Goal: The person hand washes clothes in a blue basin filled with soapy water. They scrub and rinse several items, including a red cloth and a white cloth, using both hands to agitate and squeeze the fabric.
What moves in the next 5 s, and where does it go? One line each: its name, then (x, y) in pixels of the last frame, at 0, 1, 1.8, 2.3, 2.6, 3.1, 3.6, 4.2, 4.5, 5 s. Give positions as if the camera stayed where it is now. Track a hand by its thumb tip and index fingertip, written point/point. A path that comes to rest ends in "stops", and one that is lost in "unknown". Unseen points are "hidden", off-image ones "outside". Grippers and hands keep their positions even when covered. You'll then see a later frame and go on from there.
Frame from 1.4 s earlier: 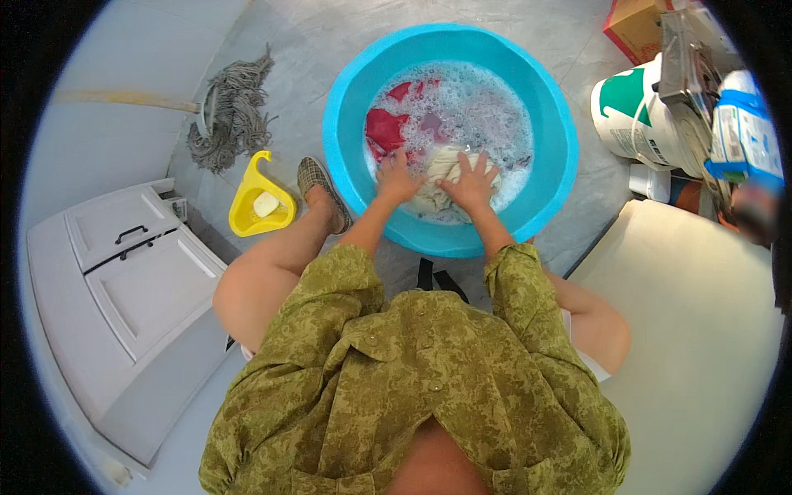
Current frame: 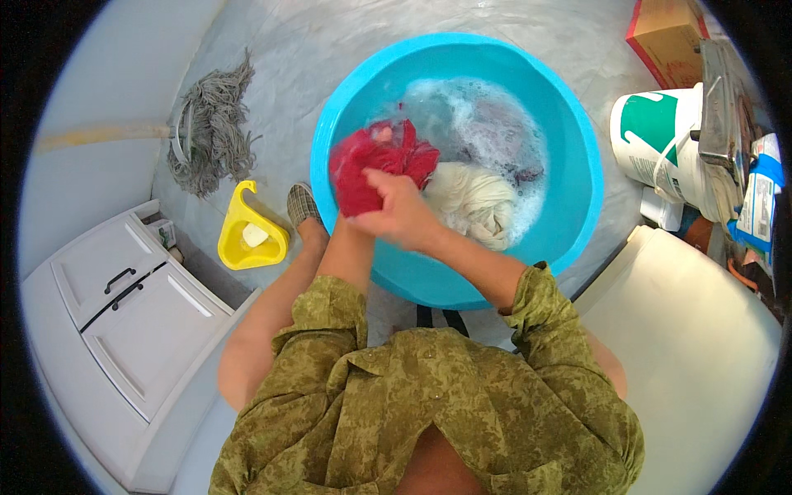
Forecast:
red cloth: (377, 161) (409, 143) (399, 166) (412, 152) (411, 149) (389, 168) (394, 158) (393, 152) (437, 167) (517, 248)
left hand: (357, 140)/(394, 133) (387, 136)/(396, 138) (379, 142)/(398, 132) (379, 134)/(399, 123) (405, 166)/(381, 138) (380, 140)/(398, 135) (372, 134)/(389, 127) (379, 138)/(399, 137) (409, 132)/(438, 122) (498, 178)/(531, 171)
right hand: (358, 211)/(358, 186) (417, 144)/(419, 135) (399, 149)/(409, 145) (409, 133)/(421, 124) (417, 149)/(410, 124) (389, 172)/(396, 161) (388, 147)/(398, 138) (392, 161)/(401, 147) (453, 141)/(454, 128) (552, 212)/(540, 193)

